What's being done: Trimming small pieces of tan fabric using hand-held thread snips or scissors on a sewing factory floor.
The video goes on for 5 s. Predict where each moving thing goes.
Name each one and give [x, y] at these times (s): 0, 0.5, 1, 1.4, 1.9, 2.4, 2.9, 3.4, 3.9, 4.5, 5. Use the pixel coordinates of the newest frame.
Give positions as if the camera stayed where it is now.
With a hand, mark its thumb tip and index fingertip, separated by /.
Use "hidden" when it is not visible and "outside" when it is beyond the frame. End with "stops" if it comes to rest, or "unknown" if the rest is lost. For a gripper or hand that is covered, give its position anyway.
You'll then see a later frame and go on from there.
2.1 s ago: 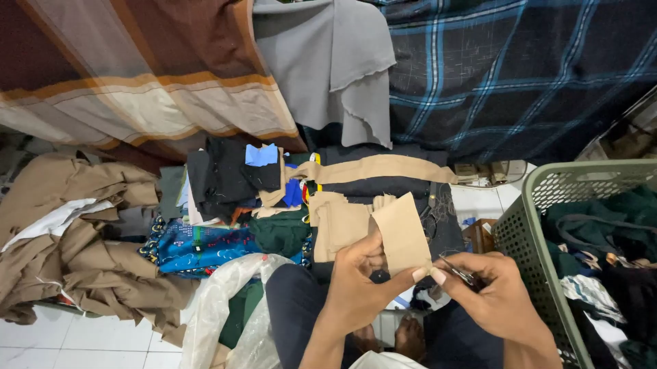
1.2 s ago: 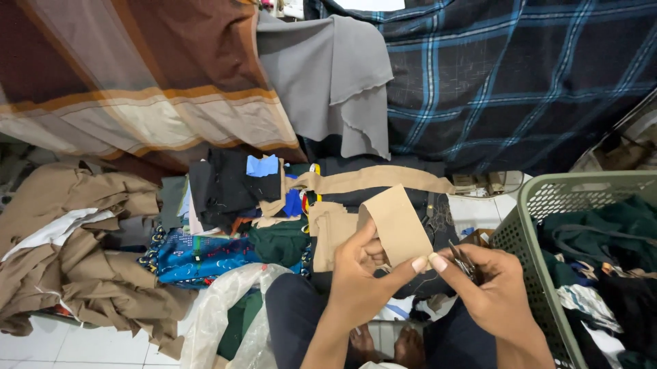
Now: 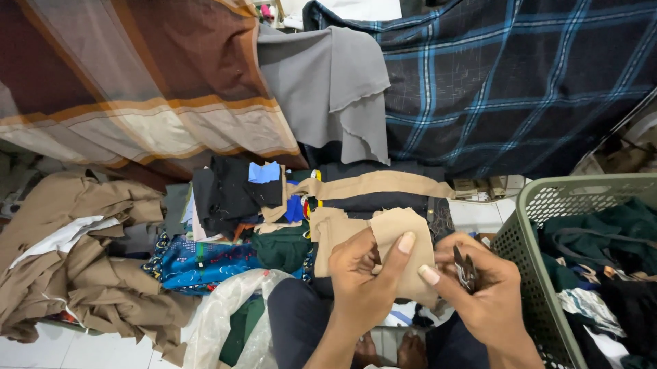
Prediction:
small tan fabric piece: [409, 253] [400, 270] [411, 265] [411, 262] [403, 249] [401, 248] [391, 245] stops
dark metal thread snips: [465, 271] [473, 257] [479, 263] [473, 264] [482, 269] [476, 275] [474, 281] [455, 282] [451, 281] stops
left hand: [406, 245]/[410, 227] [406, 260]/[411, 241] [400, 268]/[406, 237] [388, 266]/[422, 265] [418, 269]/[418, 255] [424, 274]/[417, 264] [415, 274]/[403, 253] [422, 274]/[407, 255] stops
right hand: [428, 275]/[430, 270] [445, 263]/[442, 250] [444, 268]/[439, 264] [438, 269]/[434, 267] [446, 272]/[440, 272] [442, 274]/[434, 278] [489, 267]/[442, 247] [463, 280]/[438, 257] [460, 279]/[435, 261] stops

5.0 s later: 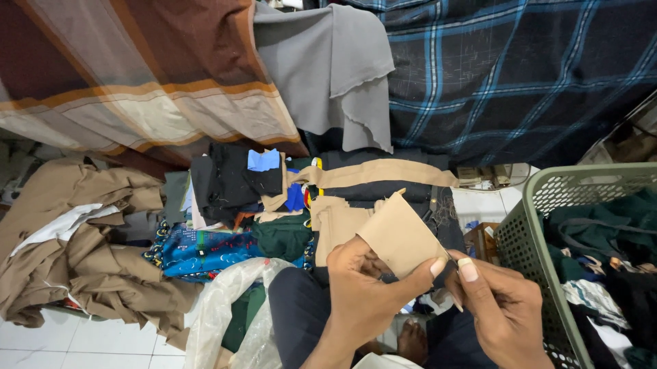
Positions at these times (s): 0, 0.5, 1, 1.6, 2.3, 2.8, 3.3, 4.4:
small tan fabric piece: [402, 237] [404, 236] [406, 239] [403, 240] [410, 246] [420, 258] [421, 258] [400, 221]
dark metal thread snips: [458, 271] [466, 269] [480, 262] [480, 254] [487, 254] [480, 243] [483, 236] [479, 255]
left hand: [433, 267]/[414, 251] [432, 265]/[417, 253] [426, 271]/[420, 251] [414, 260]/[409, 244] [421, 269]/[414, 259] [432, 287]/[426, 269] [432, 286]/[426, 268] [361, 202]/[375, 191]
right hand: [464, 271]/[441, 255] [479, 265]/[449, 250] [456, 265]/[452, 263] [460, 264]/[452, 262] [461, 253]/[456, 250] [449, 243]/[442, 238] [457, 236]/[445, 236] [459, 261]/[458, 270]

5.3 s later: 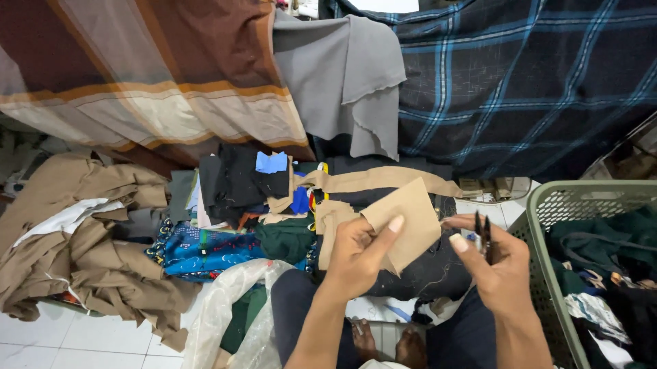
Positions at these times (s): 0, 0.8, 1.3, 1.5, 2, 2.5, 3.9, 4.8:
small tan fabric piece: [406, 223] [410, 231] [409, 237] [409, 236] [403, 243] [405, 241] [402, 241] [405, 246]
dark metal thread snips: [483, 237] [488, 239] [472, 261] [473, 266] [475, 264] [474, 249] [473, 263] [475, 253]
left hand: [395, 228]/[403, 232] [412, 260]/[410, 247] [419, 245]/[415, 239] [420, 244]/[415, 235] [412, 239]/[411, 230] [413, 244]/[409, 236] [418, 247]/[414, 236] [420, 251]/[420, 241]
right hand: [456, 244]/[450, 227] [461, 237]/[453, 232] [442, 257]/[441, 257] [444, 262]/[442, 264] [447, 261]/[442, 261] [450, 256]/[441, 243] [446, 264]/[442, 265] [449, 252]/[448, 251]

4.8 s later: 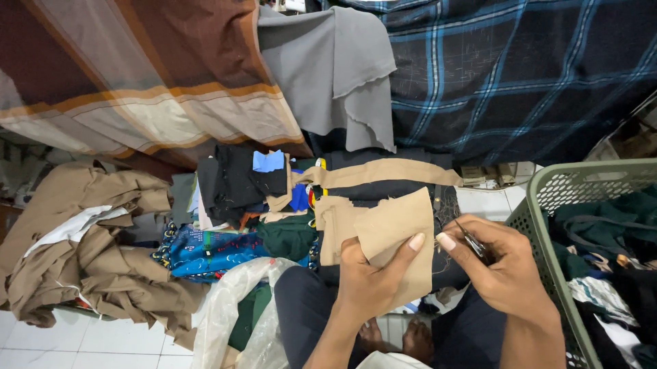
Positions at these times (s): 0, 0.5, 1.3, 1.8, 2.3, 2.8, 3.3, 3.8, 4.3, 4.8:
small tan fabric piece: [399, 240] [402, 243] [399, 241] [381, 232] [394, 240] [396, 238] [394, 241] stops
dark metal thread snips: [472, 243] [473, 247] [473, 254] [485, 250] [473, 256] [473, 257] [480, 257] [479, 259] [479, 254] [477, 249]
left hand: [415, 245]/[414, 235] [415, 246]/[413, 239] [421, 245]/[414, 237] [401, 239]/[395, 228] [415, 246]/[411, 236] [418, 248]/[414, 243] [416, 248]/[411, 237] [415, 248]/[410, 239] [420, 248]/[411, 240] [422, 248]/[413, 236]
right hand: [446, 244]/[445, 243] [445, 247]/[444, 249] [443, 254]/[442, 256] [460, 254]/[456, 249] [444, 257]/[435, 250] [446, 258]/[442, 255] [445, 260]/[438, 240] [447, 255]/[447, 254] [450, 247]/[454, 248] [449, 240]/[452, 239]

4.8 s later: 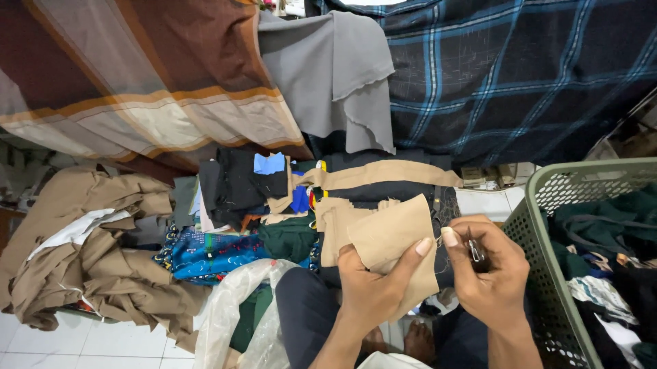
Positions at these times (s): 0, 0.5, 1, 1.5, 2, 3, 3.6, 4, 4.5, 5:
small tan fabric piece: [397, 244] [393, 244] [392, 244] [391, 241] [398, 239] [397, 254] [397, 258] [405, 262] [409, 251] [418, 268]
dark metal thread snips: [475, 249] [480, 256] [477, 254] [476, 256] [474, 252] [495, 237] [537, 217] [539, 211] [523, 213] [483, 220]
left hand: [421, 248]/[412, 236] [415, 251]/[406, 242] [414, 248]/[409, 236] [415, 251]/[407, 241] [415, 264]/[407, 256] [398, 235]/[400, 234] [397, 239]/[401, 239] [402, 245]/[407, 229] [411, 253]/[413, 247] [428, 259]/[430, 253]
right hand: [447, 240]/[451, 239] [445, 262]/[443, 224] [445, 253]/[446, 248] [445, 257]/[444, 249] [438, 252]/[440, 257] [461, 233]/[458, 236] [507, 201]/[501, 205] [510, 196]/[504, 202] [498, 209]/[491, 204] [458, 220]/[453, 218]

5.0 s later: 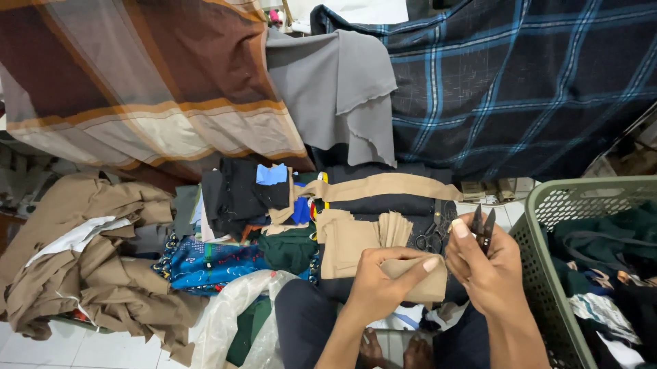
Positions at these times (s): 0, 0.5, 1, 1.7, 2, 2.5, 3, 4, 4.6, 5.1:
small tan fabric piece: [419, 277] [413, 287] [388, 272] [410, 271] [410, 271] [409, 273] [401, 267] [409, 263] [401, 262] [400, 254]
dark metal thread snips: [483, 231] [502, 224] [556, 219] [464, 249] [467, 249] [467, 246] [456, 261] [467, 243] [467, 257] [472, 261]
left hand: [429, 268]/[430, 262] [421, 256]/[422, 251] [392, 248]/[390, 242] [412, 255]/[407, 246] [412, 256]/[410, 246] [409, 253]/[408, 245] [397, 239]/[394, 232] [410, 260]/[401, 225] [404, 260]/[397, 237] [414, 266]/[396, 232]
right hand: [459, 231]/[453, 229] [475, 220]/[472, 219] [516, 210]/[517, 207] [435, 254]/[429, 253] [434, 253]/[428, 252] [439, 250]/[434, 252] [426, 279]/[424, 267] [431, 249]/[436, 250] [437, 264]/[432, 263] [440, 266]/[434, 265]

